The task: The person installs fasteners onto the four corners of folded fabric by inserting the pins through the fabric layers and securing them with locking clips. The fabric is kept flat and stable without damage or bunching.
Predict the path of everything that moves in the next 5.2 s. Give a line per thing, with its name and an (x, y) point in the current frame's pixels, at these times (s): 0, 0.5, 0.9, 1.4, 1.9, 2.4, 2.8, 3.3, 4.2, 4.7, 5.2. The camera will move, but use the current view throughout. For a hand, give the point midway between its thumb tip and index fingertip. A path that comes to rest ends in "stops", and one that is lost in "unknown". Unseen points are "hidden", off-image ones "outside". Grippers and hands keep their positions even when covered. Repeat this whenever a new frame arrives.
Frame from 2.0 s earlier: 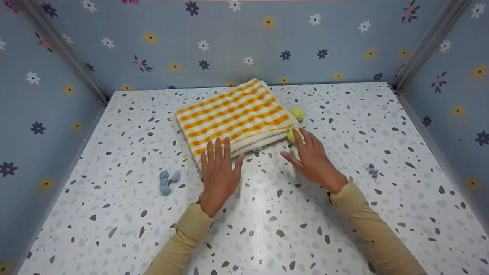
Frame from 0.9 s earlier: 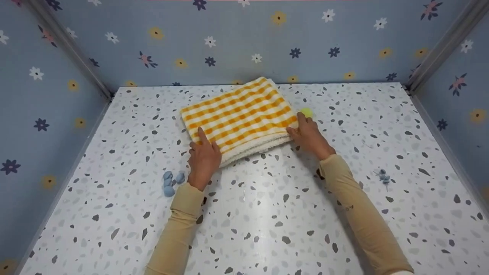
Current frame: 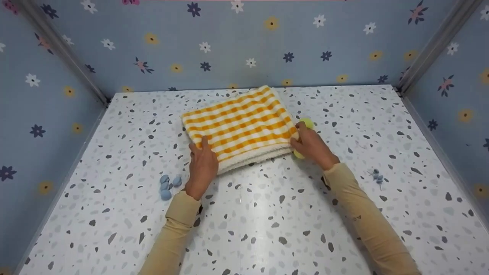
yellow checkered fabric with pom-poms: (241, 128) (250, 136) (258, 144) (264, 154) (268, 163) (268, 167) stops
left hand: (205, 139) (212, 144) (218, 149) (222, 159) (222, 169) (223, 172) (222, 173) (244, 162) (304, 178) (310, 191) (307, 187)
right hand: (287, 130) (297, 141) (306, 152) (312, 164) (314, 174) (314, 184) (314, 183) (320, 176) (366, 168) (371, 176) (370, 180)

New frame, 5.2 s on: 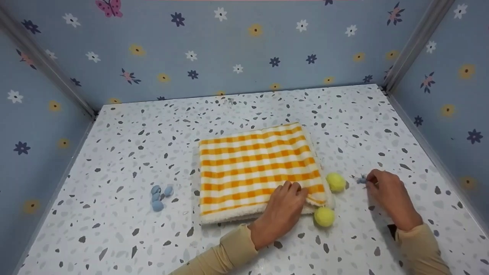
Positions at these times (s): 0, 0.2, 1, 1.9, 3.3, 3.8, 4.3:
blue-headed fastener pin: hidden hidden hidden hidden (328, 181) (309, 177) hidden
left hand: (299, 190) (298, 190) (297, 186) (299, 177) (291, 174) (283, 165) (285, 167)
right hand: (361, 179) (359, 180) (357, 184) (357, 179) (319, 180) (301, 177) (292, 179)

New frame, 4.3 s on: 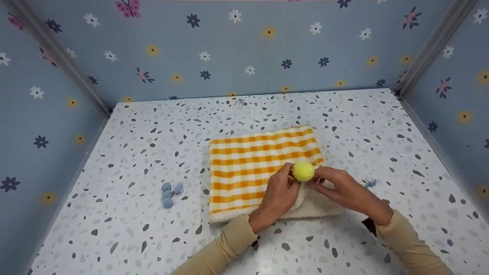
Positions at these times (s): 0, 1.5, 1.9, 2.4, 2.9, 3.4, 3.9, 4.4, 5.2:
left hand: (295, 169) (302, 177) (286, 176) (242, 170) (208, 165) (189, 175) (187, 185) (188, 175) (219, 160)

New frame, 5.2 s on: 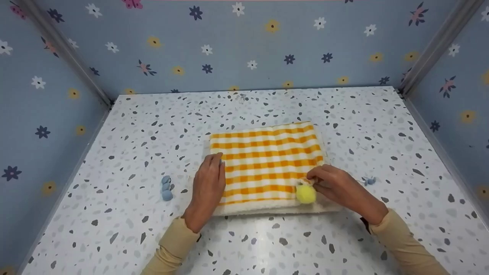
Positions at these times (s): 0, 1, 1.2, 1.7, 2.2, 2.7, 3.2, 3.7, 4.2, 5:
blue locking clip: hidden (279, 167) (289, 172) (299, 177) (296, 174) (295, 174) (299, 176) (303, 177) (303, 170) hidden
left hand: (219, 155) (278, 162) (289, 166) (297, 170) (295, 168) (295, 168) (296, 171) (301, 172) (294, 178) (274, 154)
right hand: (305, 181) (303, 181) (302, 181) (302, 180) (302, 182) (301, 182) (302, 182) (303, 179) (306, 175) (285, 149)

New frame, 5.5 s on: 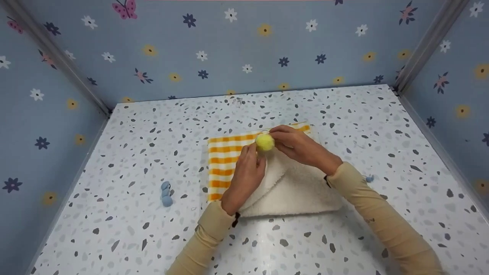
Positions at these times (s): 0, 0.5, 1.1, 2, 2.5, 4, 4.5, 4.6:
left hand: (256, 146) (251, 149) (248, 160) (277, 161) (303, 181) (305, 195) stops
right hand: (264, 139) (251, 137) (245, 139) (274, 149) (300, 156) (353, 173) (356, 179) (356, 180)

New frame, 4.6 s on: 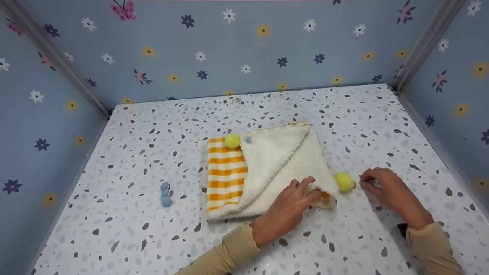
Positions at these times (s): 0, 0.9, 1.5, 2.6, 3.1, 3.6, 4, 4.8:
blue-headed fastener pin: (362, 181) (356, 176) (345, 172) hidden hidden hidden hidden hidden
left hand: (305, 191) (304, 181) (301, 174) (293, 168) (294, 170) (293, 166) (293, 169) (271, 168)
right hand: (355, 179) (348, 174) (338, 171) (305, 172) (300, 176) (298, 164) (296, 171) (301, 175)

